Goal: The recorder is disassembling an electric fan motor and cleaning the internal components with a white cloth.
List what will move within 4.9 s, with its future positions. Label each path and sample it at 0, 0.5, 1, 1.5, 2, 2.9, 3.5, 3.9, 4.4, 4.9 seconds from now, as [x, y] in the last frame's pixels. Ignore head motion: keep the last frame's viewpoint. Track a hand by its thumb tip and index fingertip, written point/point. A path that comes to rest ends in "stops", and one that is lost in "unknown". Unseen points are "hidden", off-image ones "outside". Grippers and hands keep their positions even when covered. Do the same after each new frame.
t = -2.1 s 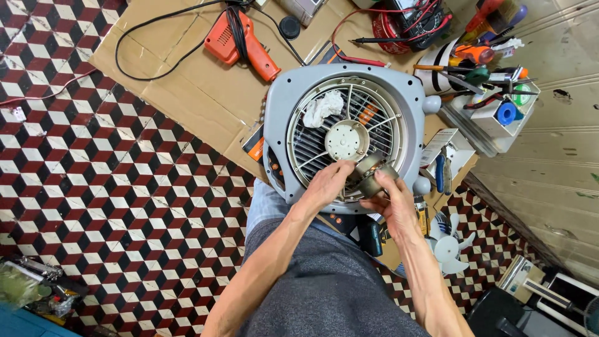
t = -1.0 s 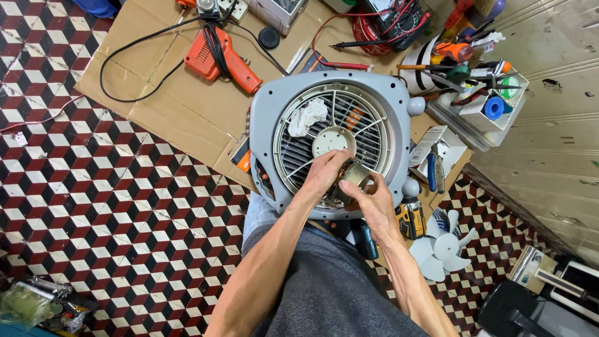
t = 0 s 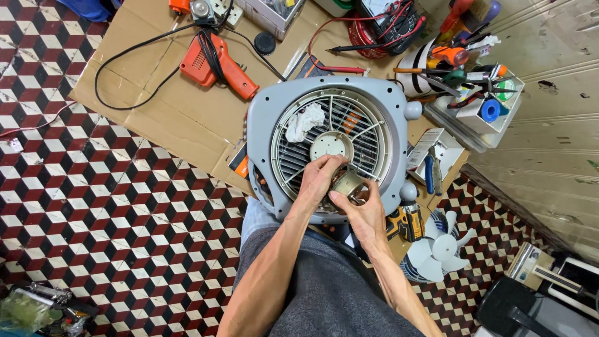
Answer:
metal motor housing with copper stator coils: [347, 184] [348, 183] [348, 180] [349, 177] [350, 175] [357, 174] [354, 176] stops
round vented motor end cap: [336, 178] [336, 177] [337, 169] [337, 167] [337, 166] [344, 164] [340, 169] stops
left hand: [339, 157]/[346, 163] [340, 157]/[348, 164] [337, 150]/[346, 155] [336, 149]/[343, 155] [338, 147]/[345, 151] [343, 144]/[348, 155] [341, 147]/[345, 156] stops
right hand: [333, 196]/[356, 182] [336, 195]/[356, 178] [338, 189]/[357, 176] [336, 186]/[358, 172] [338, 184]/[360, 169] [345, 181]/[362, 168] [348, 184]/[359, 172] [346, 186]/[358, 179] stops

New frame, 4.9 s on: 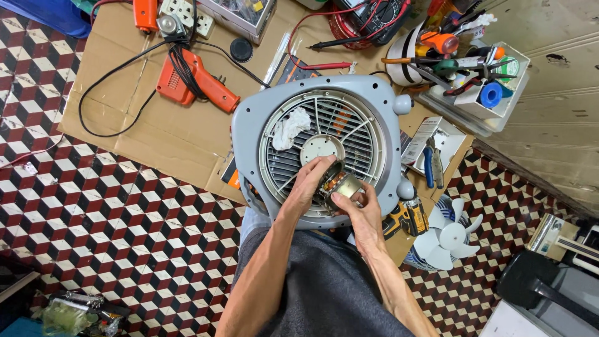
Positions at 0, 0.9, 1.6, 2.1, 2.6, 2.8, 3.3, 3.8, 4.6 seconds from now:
metal motor housing with copper stator coils: [345, 187] [340, 181] [340, 183] [339, 181] [337, 179] [337, 180] [333, 179] [335, 184] [329, 193]
round vented motor end cap: [330, 178] [326, 172] [327, 172] [326, 171] [323, 170] [325, 171] [323, 172] [318, 167] [306, 169]
left hand: [330, 158]/[337, 165] [319, 153]/[332, 153] [322, 155]/[333, 154] [321, 153]/[332, 151] [317, 152]/[329, 151] [320, 155]/[332, 155] [324, 156]/[333, 157] [310, 146]/[326, 150] [291, 163]/[284, 153]
right hand: [337, 197]/[351, 182] [354, 193]/[358, 180] [356, 190]/[349, 203] [355, 186]/[343, 201] [352, 183]/[341, 200] [351, 184]/[341, 199] [346, 187]/[338, 204] [347, 194]/[331, 206] [332, 212]/[326, 211]

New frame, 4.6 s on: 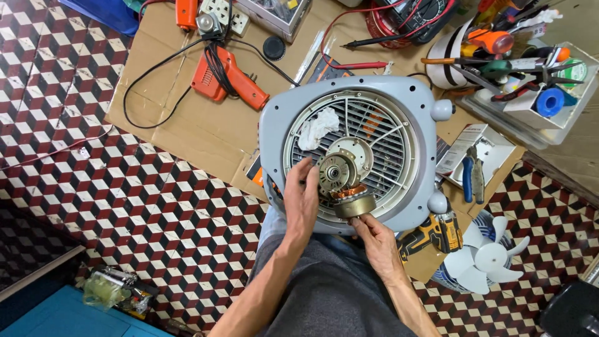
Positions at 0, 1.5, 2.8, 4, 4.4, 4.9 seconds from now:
metal motor housing with copper stator coils: [353, 202] [347, 203] [348, 194] [344, 194] [342, 194] [349, 197]
left hand: [315, 170]/[309, 159] [362, 213]/[327, 193] [324, 182]/[329, 178] [320, 175]/[325, 183] [315, 174]/[323, 182] [332, 185]/[333, 185]
right hand: [355, 222]/[349, 221] [330, 218]/[373, 188] [334, 217]/[365, 179] stops

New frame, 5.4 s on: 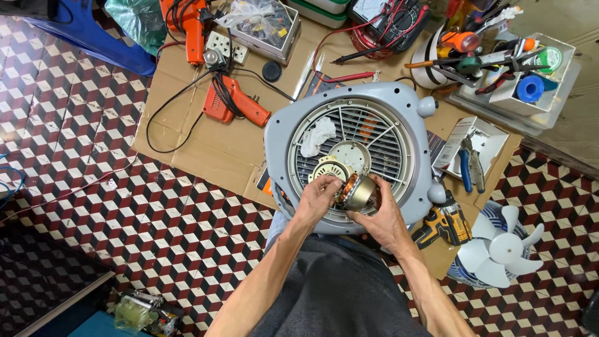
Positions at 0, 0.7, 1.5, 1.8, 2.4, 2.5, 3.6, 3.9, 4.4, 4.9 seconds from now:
metal motor housing with copper stator coils: [358, 192] [369, 200] [362, 194] [359, 181] [366, 183] [369, 187] [371, 191] [372, 192] [365, 183] [354, 178]
cylindrical rotor with shaft: hidden [363, 196] hidden hidden hidden hidden [355, 185] [332, 169] [311, 159] [325, 160]
left hand: [339, 184]/[341, 183] [353, 192]/[352, 191] [343, 187]/[345, 186] [339, 181]/[340, 182] [344, 184]/[344, 185] [349, 185]/[349, 186] [344, 177]/[342, 180] [321, 162]/[320, 165] [296, 153]/[299, 155] [306, 151]/[311, 153]
right hand: [345, 216]/[371, 176] [360, 225]/[382, 184] [348, 217]/[375, 176] [350, 197]/[368, 170] [368, 182]/[380, 183] [376, 186]/[385, 189] [384, 192]/[378, 196] [386, 189]/[381, 197] [372, 167]/[379, 185] [364, 168]/[382, 188]

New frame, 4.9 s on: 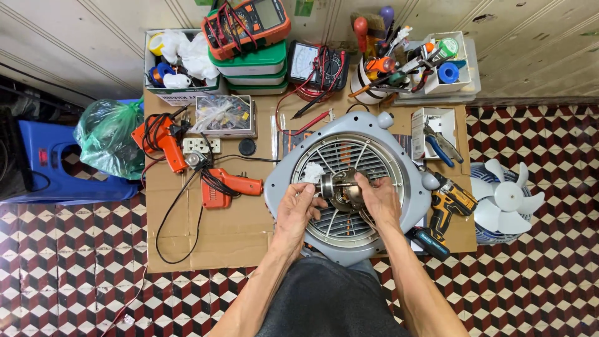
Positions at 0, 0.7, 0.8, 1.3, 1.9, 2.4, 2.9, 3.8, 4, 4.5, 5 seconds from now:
cylindrical rotor with shaft: [327, 186] [356, 197] [358, 200] [358, 201] [354, 191] [349, 189] [345, 188] [323, 192] [323, 191] [378, 212] [375, 214]
left hand: [310, 187]/[313, 187] [333, 190]/[339, 188] [335, 192]/[341, 191] [336, 190]/[343, 188] [322, 177]/[341, 179] [311, 170]/[343, 174] [298, 167]/[333, 167] [231, 189]/[251, 181] [236, 184]/[254, 179] [285, 178]/[291, 172] [314, 193]/[309, 189]
right hand: [355, 179]/[375, 186] [360, 220]/[366, 183] [361, 222]/[368, 185] [358, 225]/[376, 200] [358, 208]/[368, 179] [368, 190]/[350, 180] [366, 187]/[346, 183] [341, 191]/[325, 187] [338, 192]/[324, 187] [393, 217]/[379, 207] [390, 217]/[378, 208]

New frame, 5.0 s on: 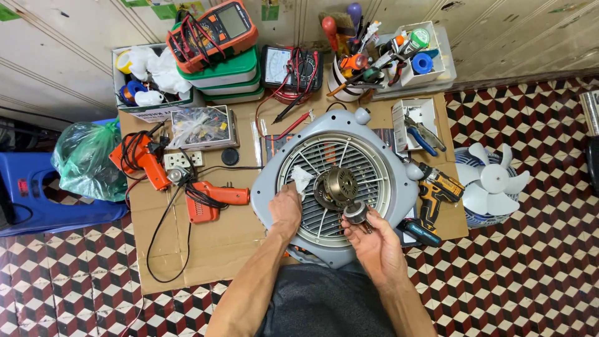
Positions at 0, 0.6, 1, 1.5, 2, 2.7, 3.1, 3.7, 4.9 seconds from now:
cylindrical rotor with shaft: [356, 213] [329, 203] [320, 213] [322, 222] [309, 227] [314, 230] [332, 220] [347, 214] [320, 214]
crumpled white cloth: [300, 180] [314, 185] [311, 195] [311, 208] [298, 204] [299, 207] [309, 206] [302, 205] [302, 208]
left hand: [299, 196]/[293, 192] [310, 209]/[308, 196] [294, 211]/[303, 204] [300, 220]/[301, 205] [295, 211]/[302, 210] [301, 217]/[308, 205] [305, 214]/[314, 201] [298, 210]/[306, 203] [283, 209]/[292, 203]
right hand: [370, 215]/[359, 206] [341, 209]/[337, 191] [334, 212]/[325, 197] [338, 208]/[319, 211] [307, 244]/[312, 216] [310, 247]/[320, 220] [338, 221]/[335, 213] [354, 220]/[355, 201] [316, 232]/[326, 201]

